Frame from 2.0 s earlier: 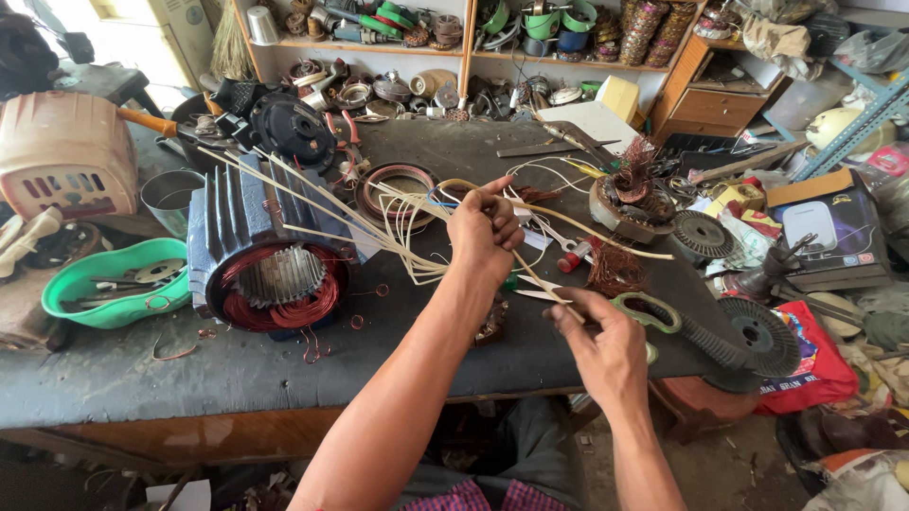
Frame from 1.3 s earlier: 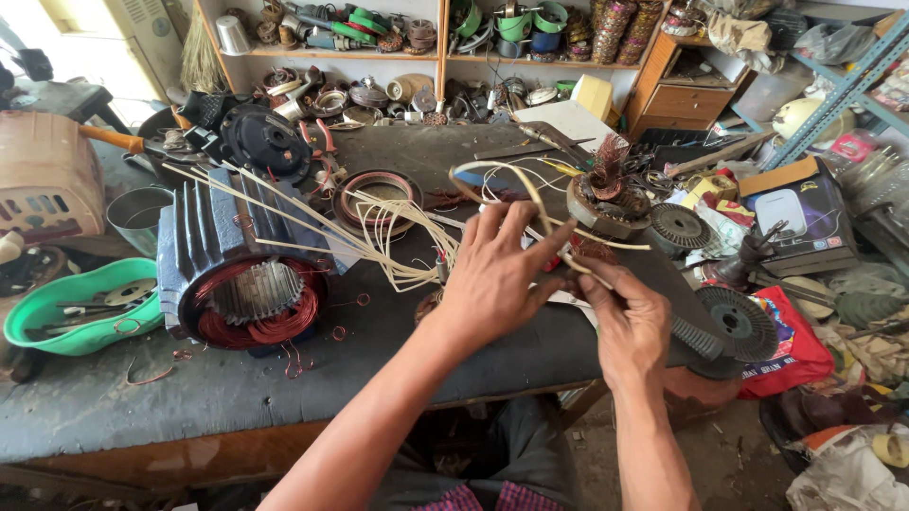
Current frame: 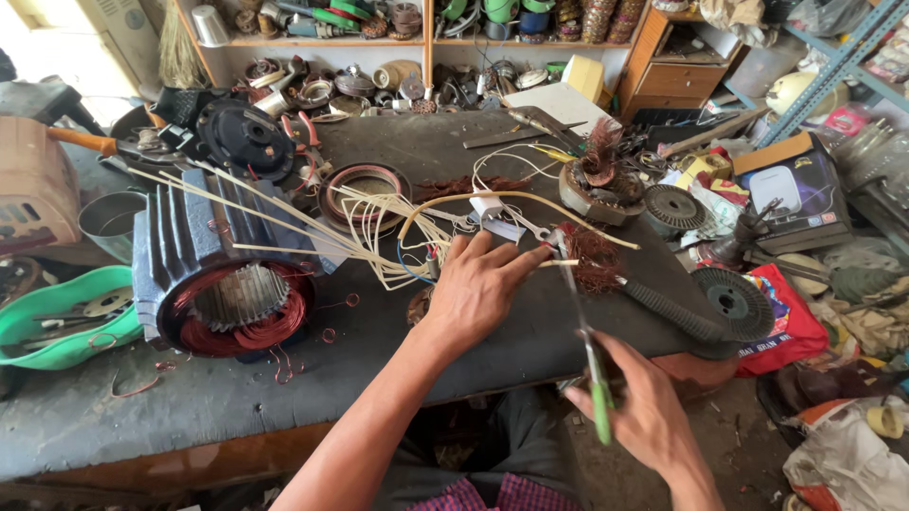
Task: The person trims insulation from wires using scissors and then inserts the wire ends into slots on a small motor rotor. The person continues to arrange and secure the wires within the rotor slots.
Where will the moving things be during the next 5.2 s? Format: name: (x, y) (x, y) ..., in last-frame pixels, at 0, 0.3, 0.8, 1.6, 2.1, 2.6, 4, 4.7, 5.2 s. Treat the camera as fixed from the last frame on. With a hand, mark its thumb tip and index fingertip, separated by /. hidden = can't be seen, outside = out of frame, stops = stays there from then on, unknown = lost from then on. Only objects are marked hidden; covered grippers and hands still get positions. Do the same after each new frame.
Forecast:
green-handled scissors: (587, 341) (572, 319) (572, 316) (543, 303) stops
long yellowish insulation sleeve: (472, 194) (474, 195) (474, 196) (469, 195) (462, 196) (472, 214) (501, 214) (464, 222) (463, 221)
left hand: (515, 280)/(545, 246) (507, 284)/(539, 249) (503, 280)/(534, 254) (519, 270)/(522, 259) (476, 244)/(471, 240) (480, 249)/(475, 242) (480, 223)/(473, 221) (495, 269)/(498, 259) (521, 291)/(522, 273)
right hand: (569, 393)/(587, 333) (554, 355)/(570, 303) (571, 344)/(577, 302) (553, 307)/(552, 256) (563, 256)/(569, 242) (560, 283)/(575, 240) (540, 319)/(535, 306) (574, 285)/(579, 276) (547, 289)/(550, 280)

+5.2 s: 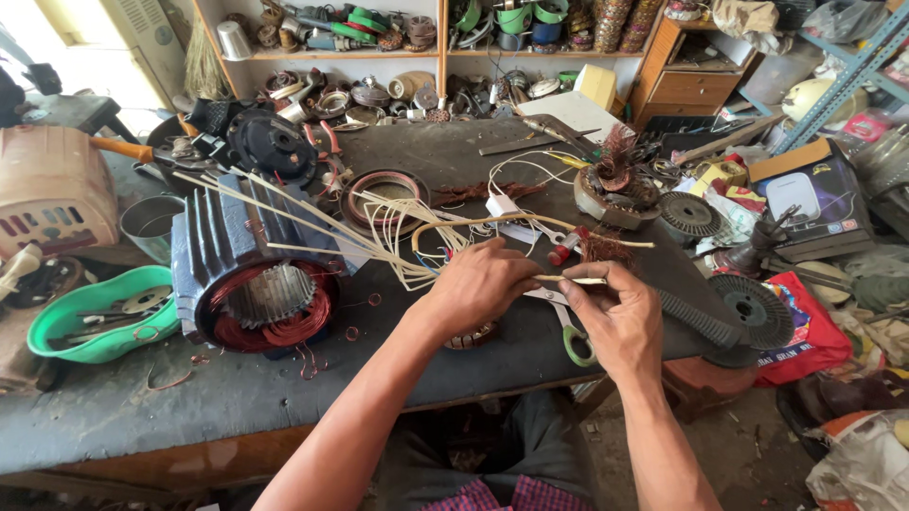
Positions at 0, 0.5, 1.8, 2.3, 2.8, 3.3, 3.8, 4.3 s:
green-handled scissors: (560, 302) (560, 302) (581, 313) (575, 312) (574, 301) (572, 292) (574, 286) (579, 284)
left hand: (538, 287)/(539, 271) (545, 290)/(543, 280) (528, 284)/(551, 244) (537, 269)/(539, 264) (537, 267)/(542, 256) (533, 264)/(541, 257) (531, 265)/(540, 267) (536, 269)/(551, 280)
right hand: (564, 286)/(567, 277) (590, 318)/(590, 292) (566, 366)/(592, 307) (572, 361)/(585, 304) (575, 347)/(585, 290) (572, 337)/(582, 288) (583, 329)/(580, 273) (596, 316)/(579, 266)

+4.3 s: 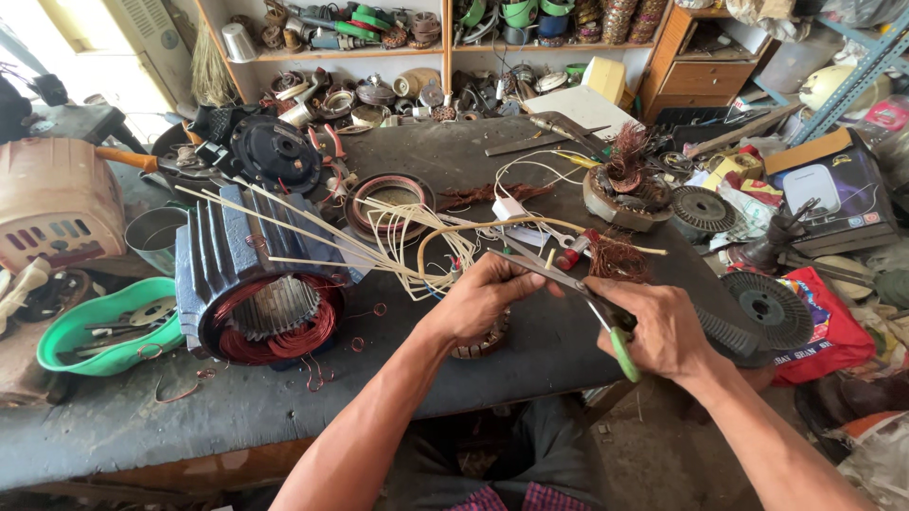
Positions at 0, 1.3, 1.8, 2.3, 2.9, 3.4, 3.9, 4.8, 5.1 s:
green-handled scissors: (588, 295) (567, 300) (567, 300) (567, 300) (567, 300) (567, 300) (571, 304) (549, 361) (534, 383)
long yellowish insulation sleeve: (486, 224) (493, 226) (538, 222) (517, 224) stops
short cream sleeve piece: hidden hidden hidden (681, 214) (557, 312) (548, 288) (526, 267) (551, 278) (547, 292)
left hand: (543, 280)/(559, 291) (546, 281)/(552, 282) (538, 259)/(541, 245) (428, 141)/(439, 134) (496, 269)/(487, 216) (512, 310)/(518, 259) (494, 291)/(490, 246) (536, 305)/(502, 237) (489, 284)/(515, 252)
right hand: (607, 327)/(588, 276) (574, 305)/(571, 249) (570, 244)/(572, 229) (726, 232)/(735, 234) (606, 318)/(611, 304) (581, 300)/(588, 271) (595, 342)/(588, 296) (556, 407)/(545, 363) (530, 427)/(529, 378)

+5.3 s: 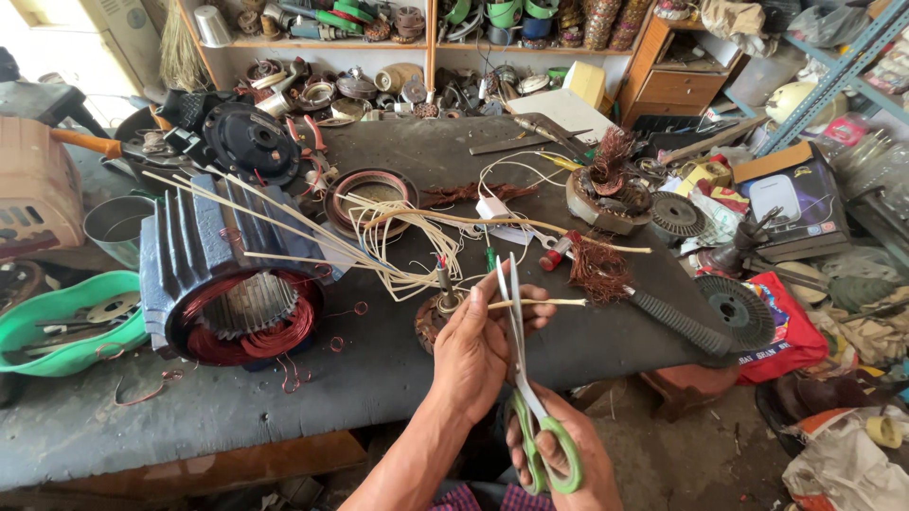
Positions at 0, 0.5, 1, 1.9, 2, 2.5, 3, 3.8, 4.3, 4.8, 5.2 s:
green-handled scissors: (523, 386) (531, 407) (569, 437) (566, 360) (566, 359) (595, 356) (588, 295) (583, 289) stops
small round copper-wound rotor: (440, 321) (440, 321) (440, 321) (440, 321) (440, 321) (440, 321) (440, 321) (440, 321) (448, 324) (460, 321) (460, 319)
short cream sleeve piece: (538, 301) (556, 318) (558, 289) (567, 284) (565, 283) hidden hidden (531, 306) (511, 303) (492, 300) (519, 302)
tiny cream sleeve piece: hidden hidden (493, 295) (510, 280) (509, 278) hidden hidden (537, 276) stops
left hand: (473, 288)/(511, 262) (503, 309)/(530, 286) (498, 287)/(519, 264) (526, 270)/(545, 258) (525, 267)/(543, 257) (524, 267)/(542, 261) (543, 289)/(546, 275) (467, 376)/(433, 314) (456, 338)/(422, 277) (463, 328)/(445, 278) (463, 325)/(445, 278)
right hand: (551, 430)/(516, 380) (542, 456)/(525, 400) (574, 493)/(556, 436) (572, 381)/(559, 352) (569, 377)/(559, 351) (582, 386)/(590, 346) (609, 307)/(598, 271) (528, 330)/(522, 309) (465, 323)/(474, 311) (489, 312)/(495, 307) (513, 312)/(508, 297)

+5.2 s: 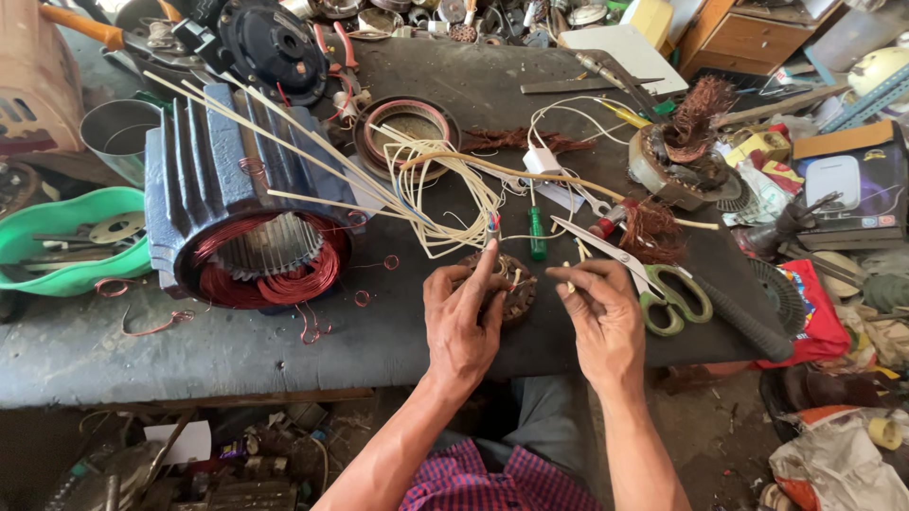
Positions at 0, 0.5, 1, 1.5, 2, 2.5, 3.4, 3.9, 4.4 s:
short cream sleeve piece: (568, 277) (548, 269) (545, 269) (531, 273) (521, 280) (516, 290) (490, 291) (487, 294) (498, 292)
left hand: (501, 294)/(491, 241) (499, 294)/(489, 239) (499, 293)/(487, 239) (500, 294)/(487, 241) (496, 289)/(442, 219) (488, 295)/(468, 225) (471, 291)/(461, 230) (481, 305)/(467, 237) (490, 299)/(475, 236)
right hand: (559, 287)/(556, 270) (540, 277)/(552, 249) (536, 277)/(550, 250) (522, 283)/(532, 259) (515, 288)/(519, 264) (507, 296)/(517, 282) (491, 309)/(497, 286) (501, 305)/(500, 286) (514, 296)/(517, 279)

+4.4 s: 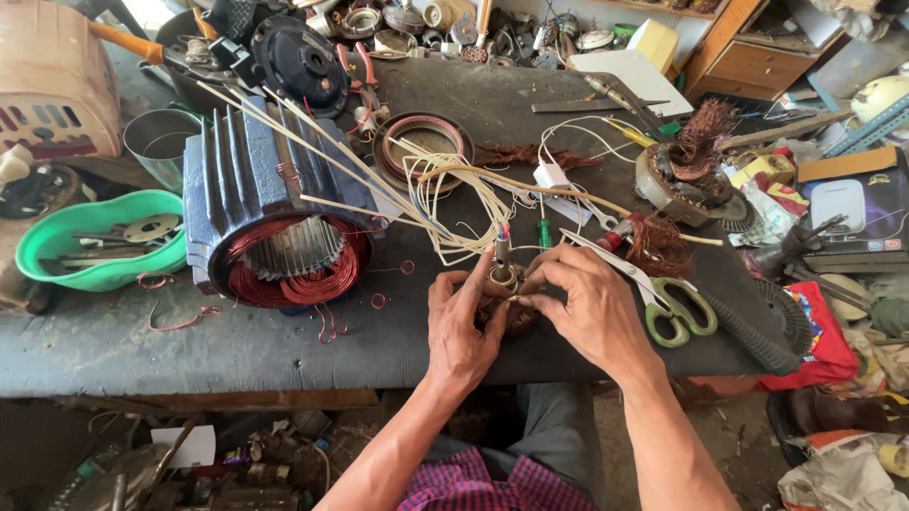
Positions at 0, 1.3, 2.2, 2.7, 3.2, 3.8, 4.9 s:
small round copper-wound rotor: (504, 297) (496, 302) (521, 301) (525, 299) (512, 300) (510, 302) hidden
left hand: (503, 306)/(491, 244) (519, 333)/(473, 253) (531, 295)/(523, 235) (528, 293)/(517, 234) (506, 297)/(501, 226) (506, 307)/(491, 240) (522, 298)/(534, 234)
right hand: (527, 302)/(530, 286) (514, 307)/(518, 294) (545, 283)/(551, 272) (561, 288)/(551, 268) (544, 316)/(544, 290) (543, 326)/(549, 310) (494, 263)/(494, 243)

